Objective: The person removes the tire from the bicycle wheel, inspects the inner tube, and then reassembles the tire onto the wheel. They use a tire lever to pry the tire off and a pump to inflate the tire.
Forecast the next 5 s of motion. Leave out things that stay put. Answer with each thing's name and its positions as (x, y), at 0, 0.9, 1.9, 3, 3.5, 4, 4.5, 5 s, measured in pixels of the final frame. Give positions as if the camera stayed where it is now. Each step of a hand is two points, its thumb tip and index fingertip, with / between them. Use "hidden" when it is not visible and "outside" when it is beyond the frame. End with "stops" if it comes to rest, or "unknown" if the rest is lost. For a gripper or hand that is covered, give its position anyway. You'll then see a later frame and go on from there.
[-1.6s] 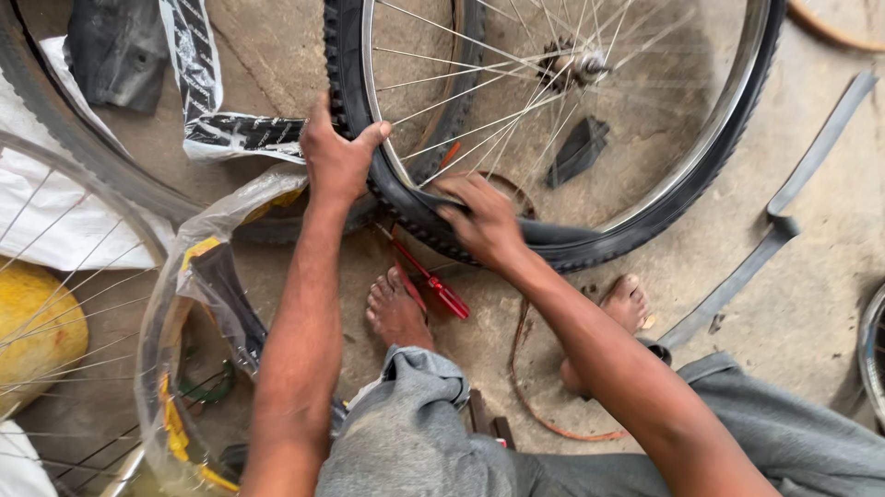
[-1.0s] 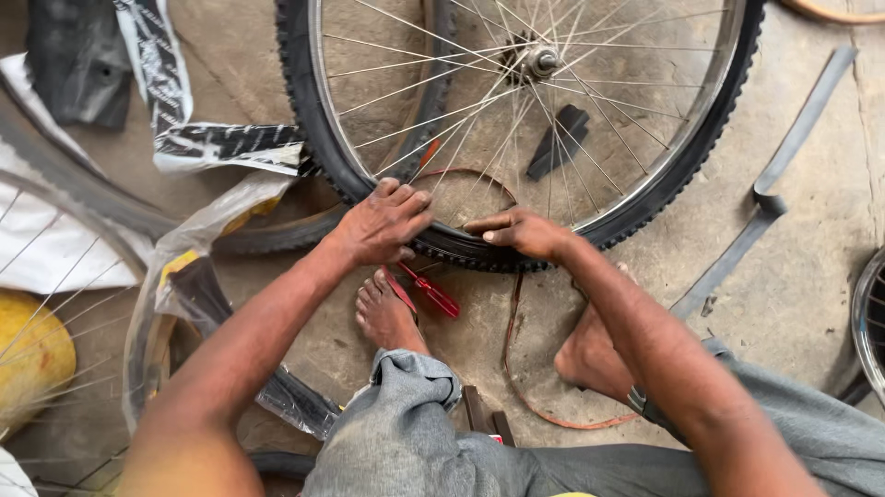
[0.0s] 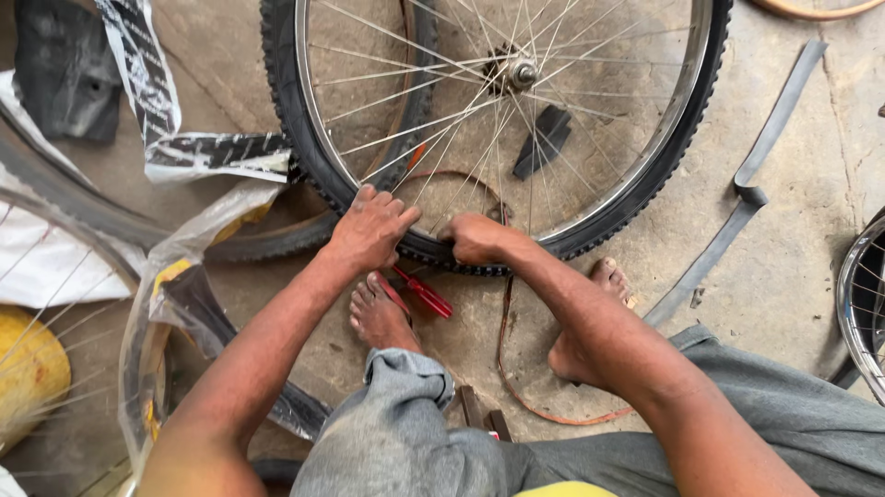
bicycle wheel with knobby black tire: (506, 72) (508, 76) (513, 68) (502, 66) (506, 66) (508, 60) (507, 63) (501, 49)
left hand: (388, 250)/(414, 212) (429, 256)/(445, 240) (361, 221)/(386, 202) (346, 214)/(365, 195) (345, 157)/(269, 155) (353, 163)/(327, 144) (344, 165)/(322, 135) (328, 137)/(322, 122)
right hand: (462, 255)/(441, 244) (476, 257)/(468, 254) (435, 256)/(427, 237) (393, 233)/(380, 219) (384, 212)/(369, 176) (371, 205)/(366, 180) (374, 196)/(377, 201) (347, 195)/(361, 197)

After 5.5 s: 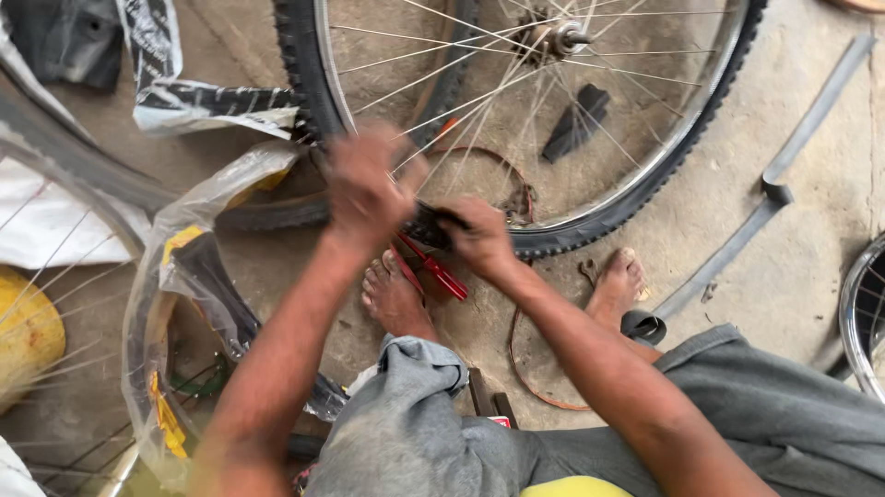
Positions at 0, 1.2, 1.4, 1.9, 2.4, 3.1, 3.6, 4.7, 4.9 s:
bicycle wheel with knobby black tire: (542, 39) (536, 86) stops
left hand: (420, 160)/(404, 133) (596, 238)/(606, 182) (747, 383)/(825, 301) outside outside (713, 337)/(742, 320) (672, 321)/(704, 304) (680, 308)/(696, 291) (691, 311)/(706, 296)
right hand: (442, 219)/(436, 203) (633, 217)/(630, 192) (762, 338)/(763, 308) outside/(883, 491) outside (813, 379)/(803, 385) (812, 352)/(813, 372) (836, 327)/(828, 336) (834, 325)/(825, 334)

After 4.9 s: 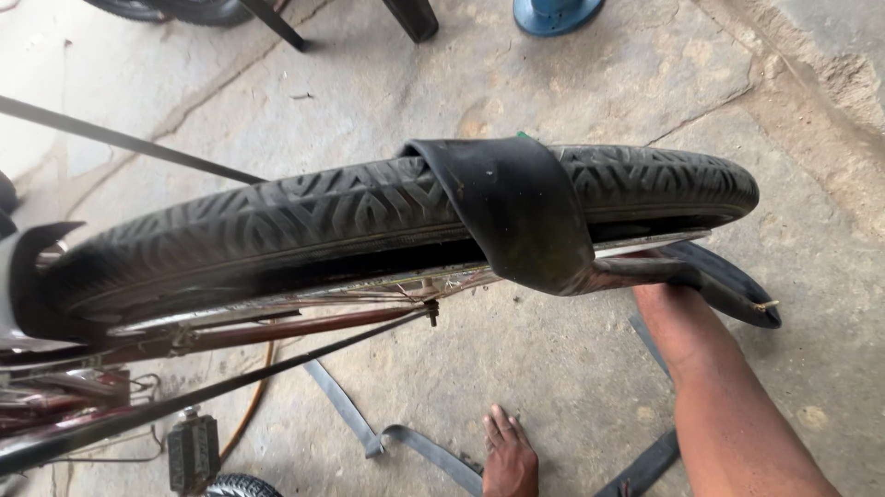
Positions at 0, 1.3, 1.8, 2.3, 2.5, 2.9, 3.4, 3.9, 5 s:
bicycle wheel with knobby black tire: (242, 489) (242, 489) (242, 489) (242, 489) (242, 489) (242, 489) (242, 489) outside outside
left hand: (516, 452)/(510, 415) outside outside outside outside outside outside outside outside
right hand: (585, 197)/(609, 189) outside outside outside outside outside outside outside outside

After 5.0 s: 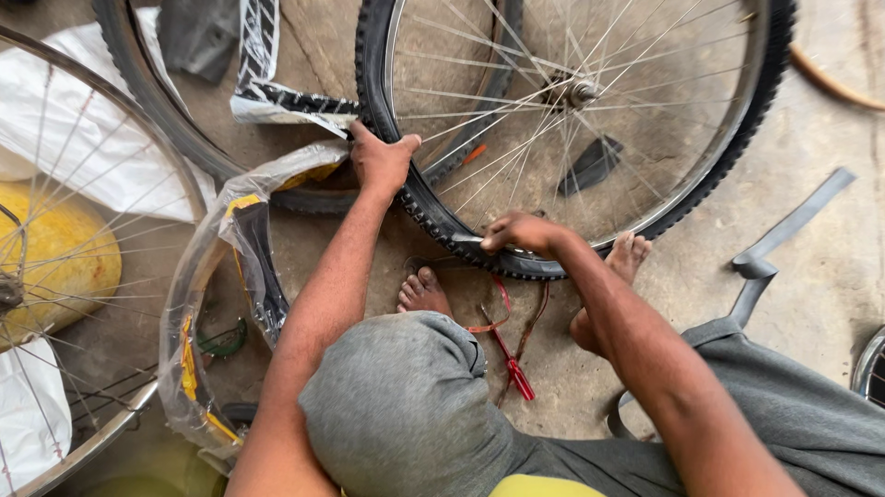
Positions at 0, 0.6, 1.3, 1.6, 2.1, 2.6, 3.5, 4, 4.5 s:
small silver wrench: (470, 239) (414, 196) (409, 173) (437, 202) (445, 197) (448, 160) (455, 207) (435, 176) (444, 172)
left hand: (419, 134)/(353, 116) (419, 141)/(370, 116) (421, 136)/(357, 121) (412, 145)/(369, 122) (393, 150)/(344, 117) (404, 153)/(419, 142) (421, 126)/(355, 108) (414, 140)/(397, 123) (415, 137)/(401, 115)
right hand: (473, 247)/(478, 251) (418, 210)/(431, 209) (412, 191)/(421, 198) (427, 169)/(421, 182) (434, 174)/(427, 179) (435, 163)/(431, 171) (467, 160)/(458, 166) (443, 180)/(437, 180) (455, 168)/(445, 178)

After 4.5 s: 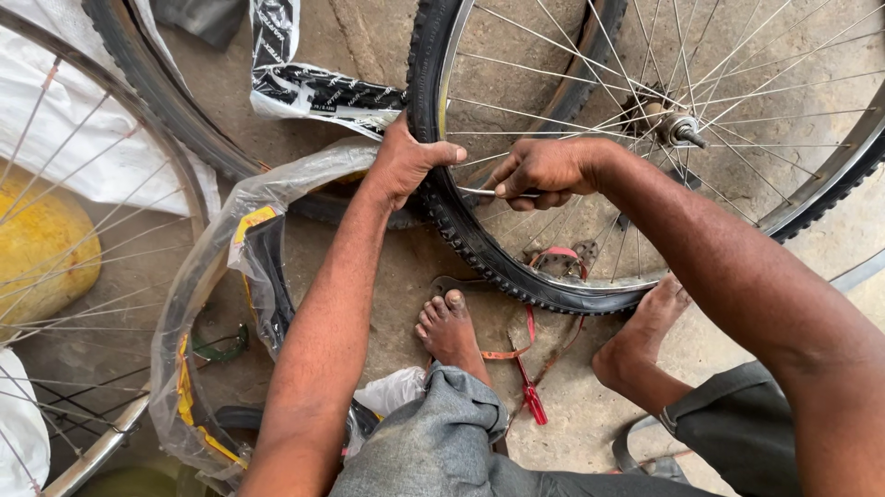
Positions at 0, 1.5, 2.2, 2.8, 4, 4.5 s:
small silver wrench: (487, 192) (492, 225) (493, 229) (462, 250) (514, 274) (493, 283)
left hand: (462, 155)/(445, 119) (425, 90)/(425, 118) (428, 90)/(426, 116) (433, 105)/(403, 107) (430, 141)/(423, 140) (429, 119)/(398, 112)
right hand: (505, 197)/(489, 203) (509, 245)/(503, 235) (511, 231)/(504, 241) (445, 270)/(443, 274) (531, 298)/(536, 287) (484, 304)/(481, 306)

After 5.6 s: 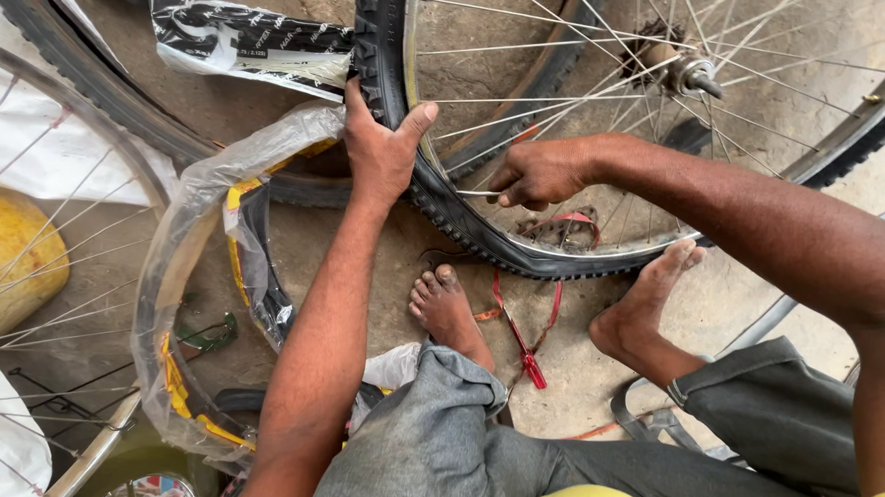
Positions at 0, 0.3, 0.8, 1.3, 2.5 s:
small silver wrench: (481, 193) (474, 199) (447, 227) (508, 223) (489, 251)
left hand: (434, 108)/(379, 74) (435, 109)/(380, 67) (434, 121)/(400, 90) (460, 179)/(393, 142) (457, 188)/(429, 159)
right hand: (501, 203)/(527, 207) (486, 209)/(505, 216) (428, 243)/(428, 248) (531, 216)/(540, 222) (470, 267)/(468, 272)

